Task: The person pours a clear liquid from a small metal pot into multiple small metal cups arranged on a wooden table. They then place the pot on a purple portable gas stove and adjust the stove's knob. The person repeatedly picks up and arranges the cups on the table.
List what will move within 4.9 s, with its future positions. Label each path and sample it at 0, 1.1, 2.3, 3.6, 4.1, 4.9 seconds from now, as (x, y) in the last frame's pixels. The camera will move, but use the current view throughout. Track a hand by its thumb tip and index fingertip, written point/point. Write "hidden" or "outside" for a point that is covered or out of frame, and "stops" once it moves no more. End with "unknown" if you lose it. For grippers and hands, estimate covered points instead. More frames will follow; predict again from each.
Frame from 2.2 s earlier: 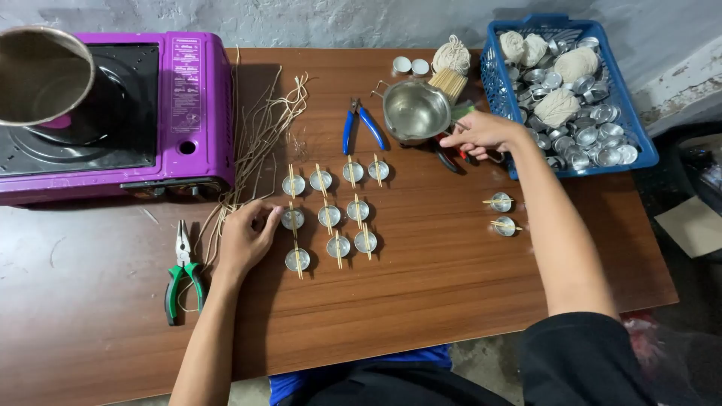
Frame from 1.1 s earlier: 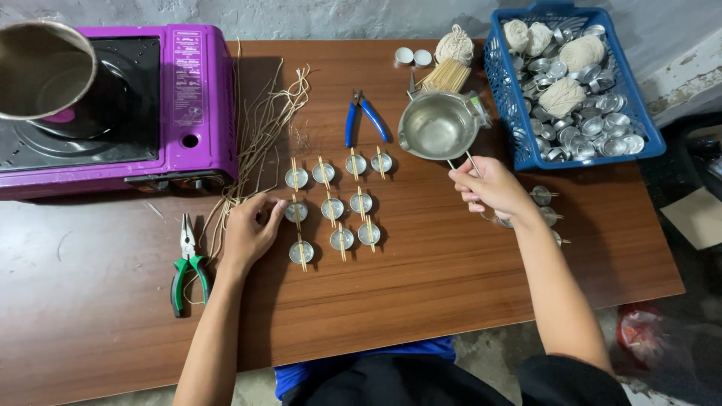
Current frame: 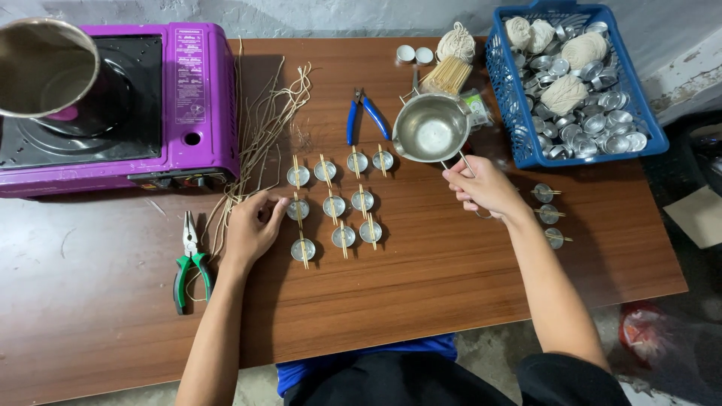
small metal pouring pot with wire handle: (431, 129) (427, 130) (450, 99) (426, 94) stops
right hand: (445, 175)/(448, 177) (441, 177)/(444, 180) (460, 141)/(469, 152) (445, 140)/(455, 134) (439, 140)/(466, 130) (532, 178)/(542, 166)

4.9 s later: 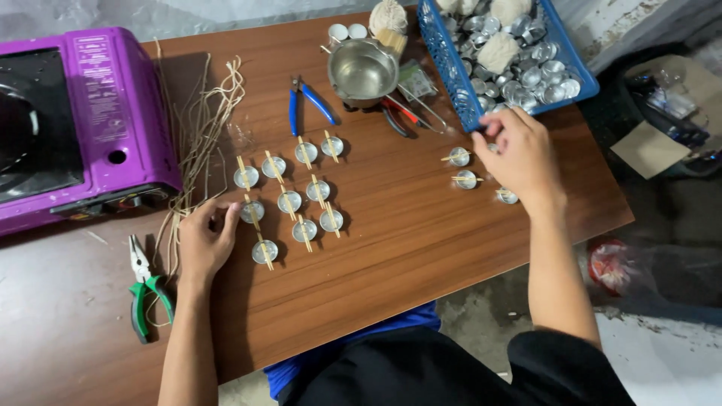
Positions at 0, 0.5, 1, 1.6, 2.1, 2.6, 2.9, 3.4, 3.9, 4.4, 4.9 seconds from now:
small metal cup with wick sticks: (465, 179) (465, 179) (464, 181) (387, 195) (348, 185) (344, 186) (345, 187) (341, 184) stops
right hand: (475, 137)/(482, 124) (475, 197)/(480, 169) (464, 197)/(471, 174) (392, 211)/(393, 188) (362, 197)/(349, 177) (371, 210)/(368, 185) (356, 203)/(356, 181) (353, 192)/(350, 180) (349, 210)/(351, 171) (345, 197)/(345, 176) (348, 208)/(344, 164)

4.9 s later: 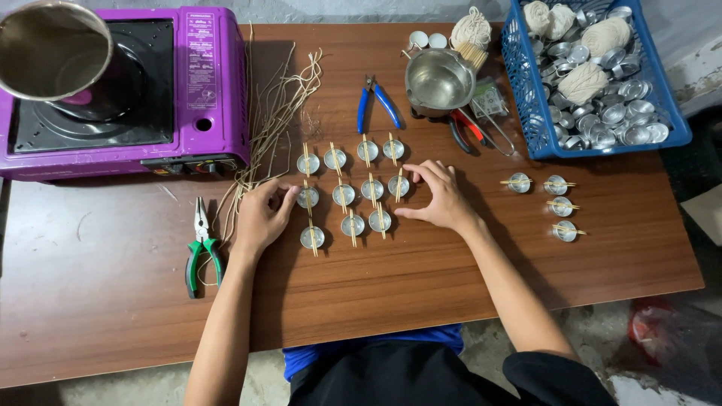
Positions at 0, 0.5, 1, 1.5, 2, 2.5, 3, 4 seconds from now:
small metal pouring pot with wire handle: (440, 80) (440, 80) (440, 80) (440, 80) (440, 80) (440, 80) (439, 82) (458, 115)
right hand: (400, 213)/(405, 170) (398, 208)/(398, 168) (400, 207)/(397, 167) (409, 207)/(405, 167) (407, 198)/(405, 172) (427, 186)/(424, 174) (470, 128)/(468, 134) (490, 170)/(494, 175)

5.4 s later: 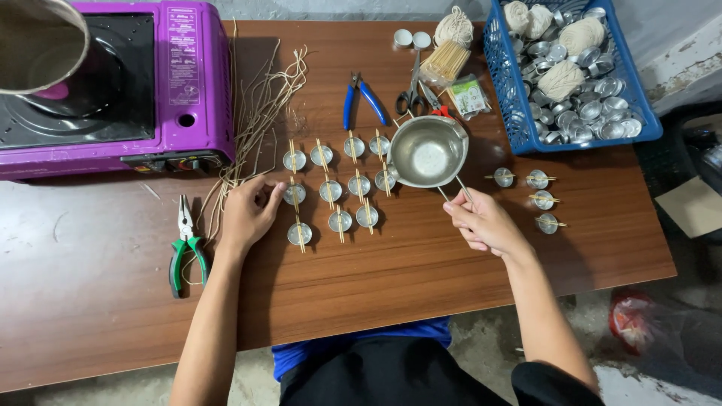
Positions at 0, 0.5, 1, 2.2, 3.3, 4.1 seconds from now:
small metal pouring pot with wire handle: (429, 151) (429, 150) (429, 150) (427, 150) (427, 149) (440, 134)
right hand: (447, 207)/(449, 211) (447, 207)/(449, 209) (447, 207)/(450, 209) (446, 208)/(448, 211) (445, 207)/(447, 210) (460, 189)/(464, 195)

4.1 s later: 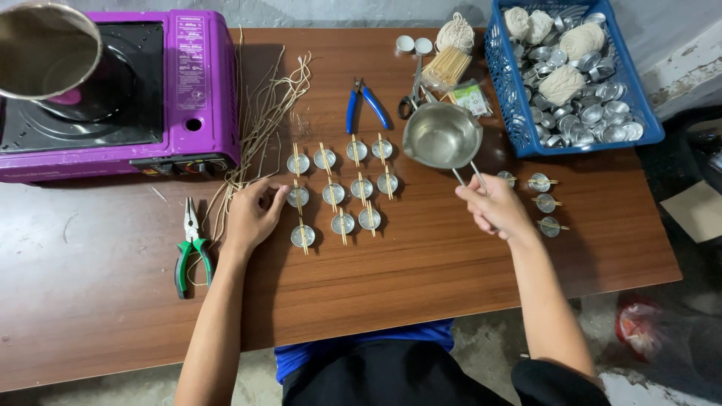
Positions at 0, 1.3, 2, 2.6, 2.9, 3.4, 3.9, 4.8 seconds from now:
small metal pouring pot with wire handle: (442, 136) (422, 85) stops
small metal cup with wick sticks: (507, 179) (507, 179) (507, 179) (507, 179) (507, 179) (507, 179) (506, 178) (446, 220)
left hand: (289, 190)/(283, 191) (289, 189)/(282, 194) (291, 190)/(285, 192) (332, 214)/(324, 206) (445, 266)/(447, 251) (443, 267)/(453, 248) (443, 264)/(451, 248) (308, 190)/(308, 187)
right hand: (462, 191)/(466, 198) (432, 136)/(442, 136) (434, 135)/(444, 137) (511, 159)/(531, 150) (548, 213)/(561, 200) (528, 214)/(549, 201) (498, 194)/(509, 164) (448, 237)/(443, 214)

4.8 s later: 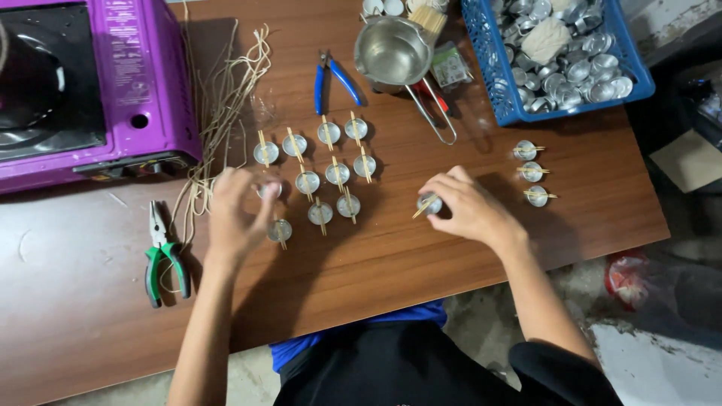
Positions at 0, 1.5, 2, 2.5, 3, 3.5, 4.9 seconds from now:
small metal cup with wick sticks: (430, 203) (375, 204) stops
left hand: (277, 186)/(277, 183) (228, 182)/(230, 186) (229, 183)/(231, 186) stops
right hand: (433, 221)/(426, 196) (386, 215)/(384, 196) (381, 218)/(381, 197) (386, 213)/(382, 196) (369, 226)/(381, 192) (368, 216)/(378, 198) (408, 98)/(417, 108)

